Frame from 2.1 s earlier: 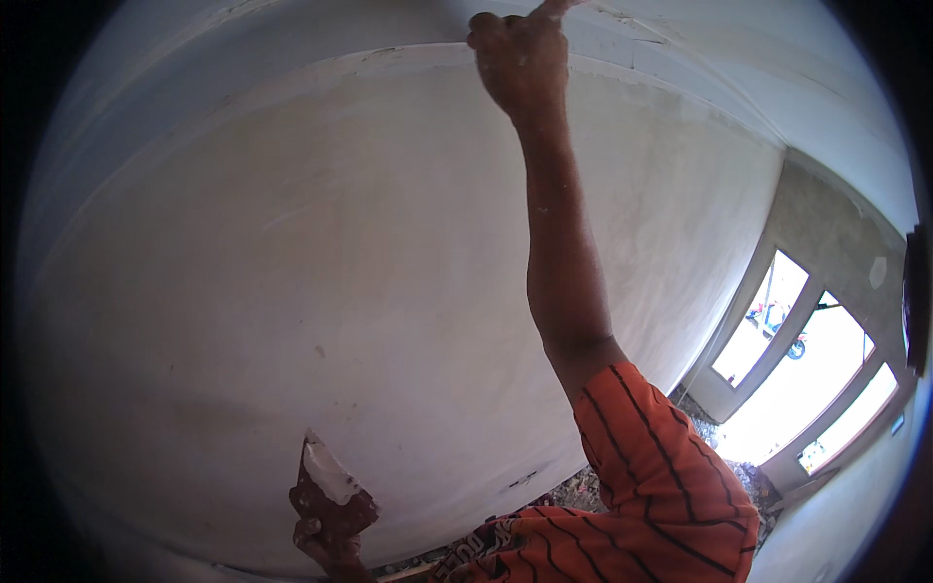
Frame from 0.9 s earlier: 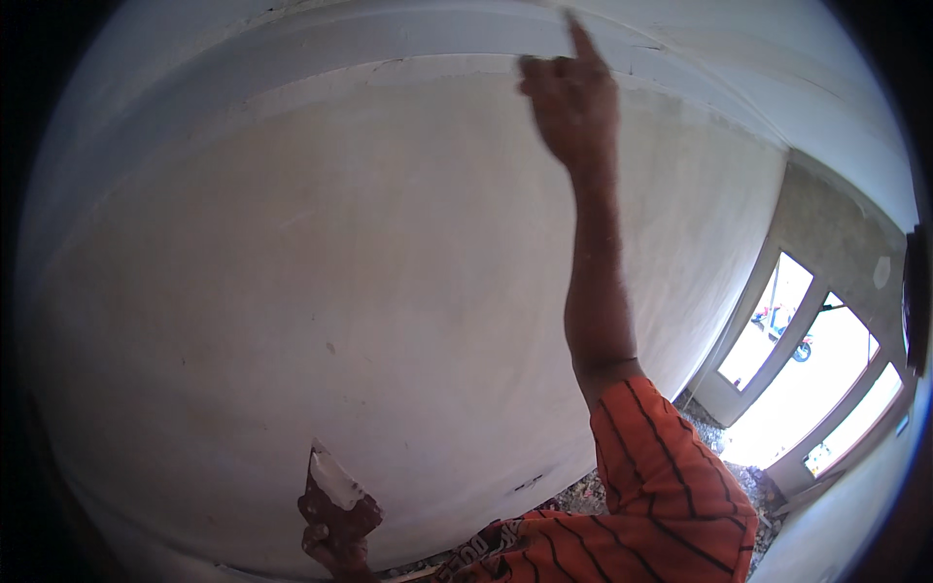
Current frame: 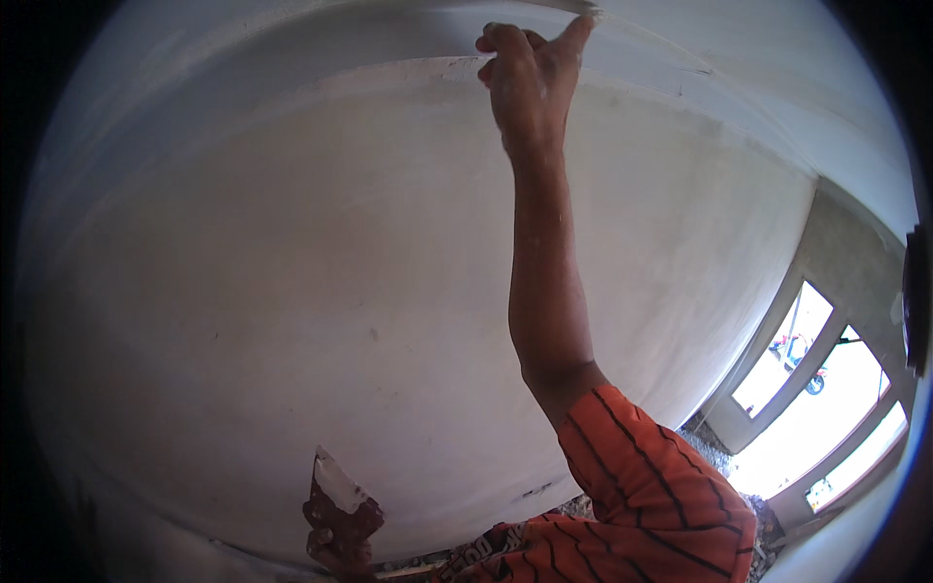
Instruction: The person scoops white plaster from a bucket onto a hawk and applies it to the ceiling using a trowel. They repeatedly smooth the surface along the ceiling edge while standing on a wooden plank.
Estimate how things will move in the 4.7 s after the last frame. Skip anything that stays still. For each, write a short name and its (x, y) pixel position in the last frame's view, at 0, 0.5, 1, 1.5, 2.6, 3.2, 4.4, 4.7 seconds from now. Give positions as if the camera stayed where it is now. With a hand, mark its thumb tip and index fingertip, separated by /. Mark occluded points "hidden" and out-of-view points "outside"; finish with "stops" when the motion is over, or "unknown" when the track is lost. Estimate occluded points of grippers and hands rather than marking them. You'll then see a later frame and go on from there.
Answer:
red plastic scraper with plaster: (343, 503) (341, 500) (342, 499) (339, 502) (342, 507) (332, 508) (349, 513) (359, 530)
left hand: (320, 534)/(317, 509) (324, 527)/(318, 499) (325, 526)/(322, 510) (317, 526)/(316, 507) (315, 534)/(318, 515) (306, 541)/(305, 512) (293, 541)/(301, 554) (306, 551)/(313, 558)
right hand: (486, 27)/(573, 19) (603, 113)/(638, 54) (532, 51)/(583, 29) (466, 109)/(487, 28) (377, 50)/outside outside (424, 466)/(344, 473) (425, 466)/(360, 485)

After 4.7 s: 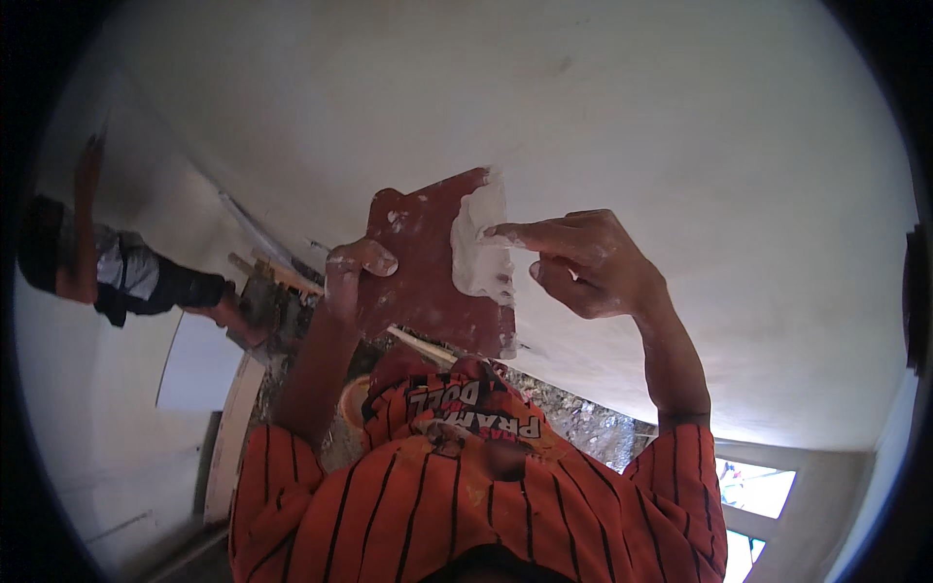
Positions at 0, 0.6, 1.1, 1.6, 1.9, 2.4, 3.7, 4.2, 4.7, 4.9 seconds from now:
red plastic scraper with plaster: (439, 265) (422, 341) (372, 364) (382, 319) (359, 290) (365, 220) (414, 207) (428, 223) (465, 236) (586, 275)
left hand: (375, 253)/(378, 263) (381, 332)/(384, 325) (355, 362)/(354, 333) (352, 331)/(360, 280) (329, 315)/(351, 242) (321, 218)/(367, 181) (366, 203)/(408, 180) (375, 226)/(421, 194) (413, 211)/(456, 177) (499, 251)/(574, 202)
right hand: (552, 260)/(499, 234) (524, 311)/(486, 313) (640, 287)/(653, 236) (876, 306)/(888, 282) unknown

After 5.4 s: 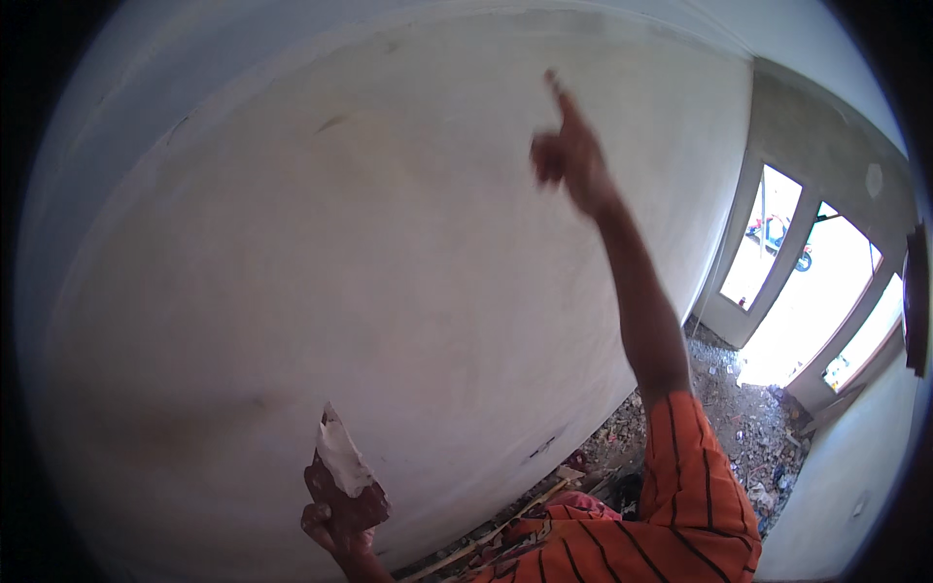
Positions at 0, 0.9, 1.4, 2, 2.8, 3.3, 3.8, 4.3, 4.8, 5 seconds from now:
red plastic scraper with plaster: (344, 475) (344, 493) (348, 497) (359, 494) (323, 502) stops
left hand: (318, 515)/(315, 463) (322, 529)/(320, 484) (319, 518)/(318, 482) (325, 517)/(329, 496) (301, 530)/(295, 487) (296, 526)/(295, 489) (298, 525)/(294, 488) (303, 528)/(299, 491) (305, 531)/(295, 490) (301, 525)/(290, 483)
right hand: (536, 134)/(547, 88) (308, 116)/(372, 37) (338, 376)/(278, 364) (389, 449)/(345, 465) (344, 325)/(306, 295) (373, 92)/(410, 57) (362, 95)/(371, 81) (241, 120)/(253, 108) (369, 494)/(303, 464) (403, 502)/(339, 488)

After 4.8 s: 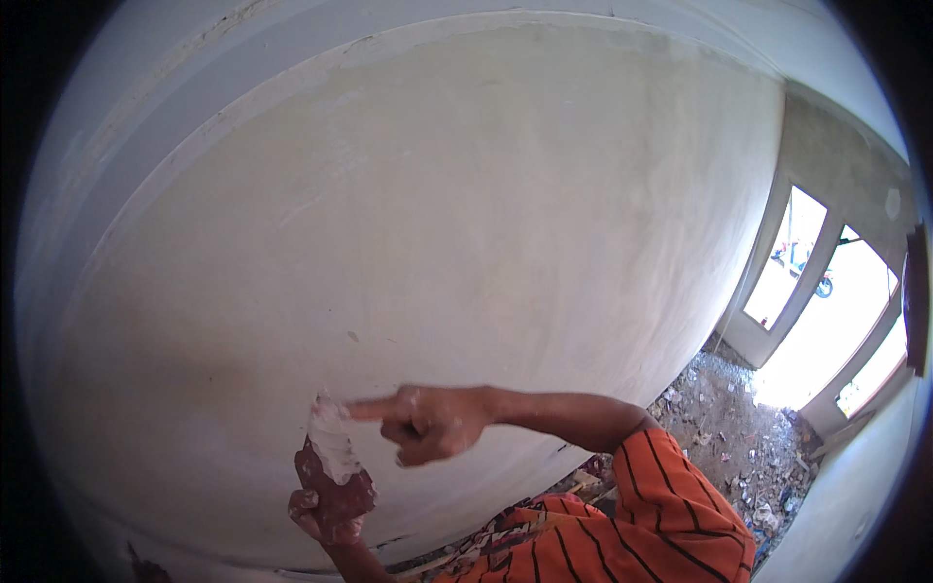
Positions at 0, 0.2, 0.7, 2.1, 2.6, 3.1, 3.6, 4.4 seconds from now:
red plastic scraper with plaster: (334, 469) (330, 463) (339, 465) (335, 473) (342, 477) (378, 475) (371, 494) (327, 490)
left hand: (308, 497)/(304, 445) (303, 490)/(299, 438) (314, 497)/(316, 448) (313, 505)/(314, 474) (323, 506)/(318, 481) (344, 511)/(346, 500) (337, 522)/(344, 520) (312, 516)/(303, 485)
right hand: (405, 451)/(330, 400) (443, 466)/(367, 439) outside/(360, 5) (416, 55)/(418, 52) (284, 248)/(312, 175) (402, 432)/(356, 437) (384, 456)/(349, 470) (423, 223)/(400, 201)

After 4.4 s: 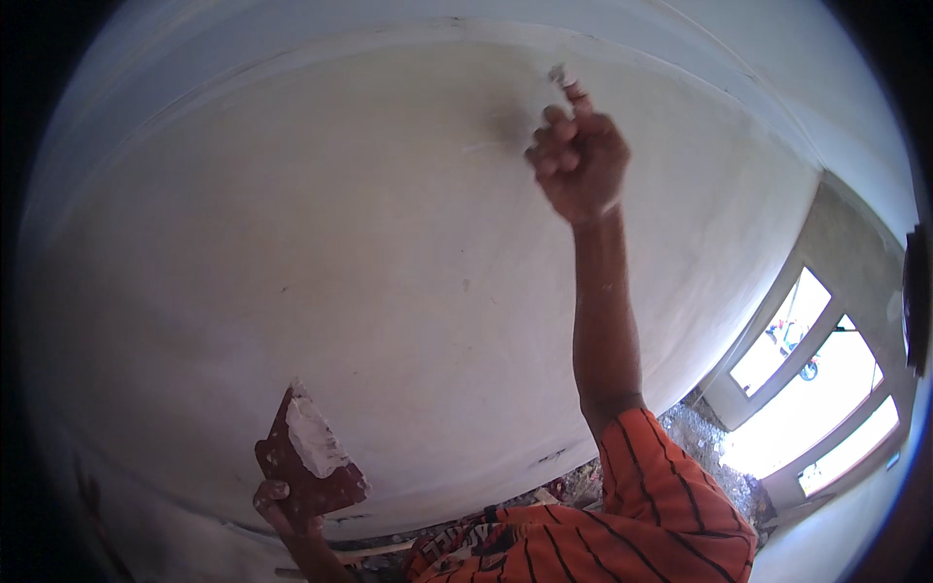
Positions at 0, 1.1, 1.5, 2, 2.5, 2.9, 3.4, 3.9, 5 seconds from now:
red plastic scraper with plaster: (308, 458) (334, 455) (327, 459) (329, 454) (326, 458) (335, 461) (343, 464) (339, 466) (334, 460)
left hand: (279, 491)/(274, 444) (299, 484)/(300, 436) (293, 486)/(296, 441) (295, 483)/(296, 439) (292, 491)/(303, 445) (296, 487)/(301, 446) (303, 500)/(312, 445) (307, 493)/(314, 453) (305, 496)/(300, 451)
right hand: (577, 117)/(558, 84) (641, 71)/(635, 78) (478, 34)/(475, 61) (635, 73)/(627, 69) (373, 41)/(390, 44) (401, 142)/(376, 41) (653, 61)/outside (730, 108)/(703, 56) (479, 114)/(539, 39)

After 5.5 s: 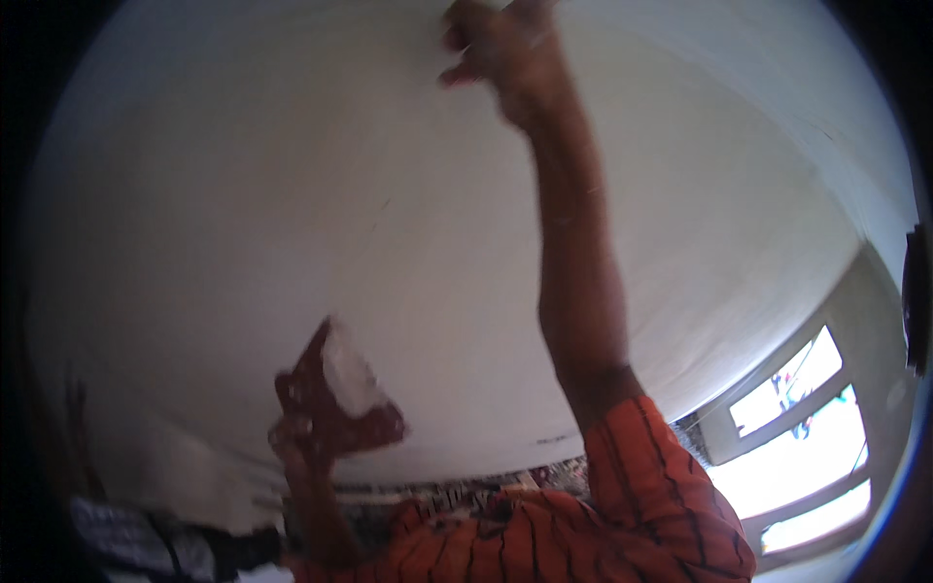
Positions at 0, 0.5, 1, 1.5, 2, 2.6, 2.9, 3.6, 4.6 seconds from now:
red plastic scraper with plaster: (338, 399) (381, 394) (329, 403) (324, 404) (330, 396) (339, 401) stops
left hand: (291, 428)/(298, 408) (316, 421)/(330, 434) (286, 442)/(293, 407) (290, 448)/(297, 377) (292, 439)/(304, 380) (301, 438)/(313, 380) stops
right hand: (457, 9)/outside (454, 312)/(401, 305) (373, 347)/(338, 352) (459, 285)/(421, 287) (769, 60)/(777, 70) (769, 37)/(788, 42) (749, 31)/(798, 34) outside/(751, 5) outside

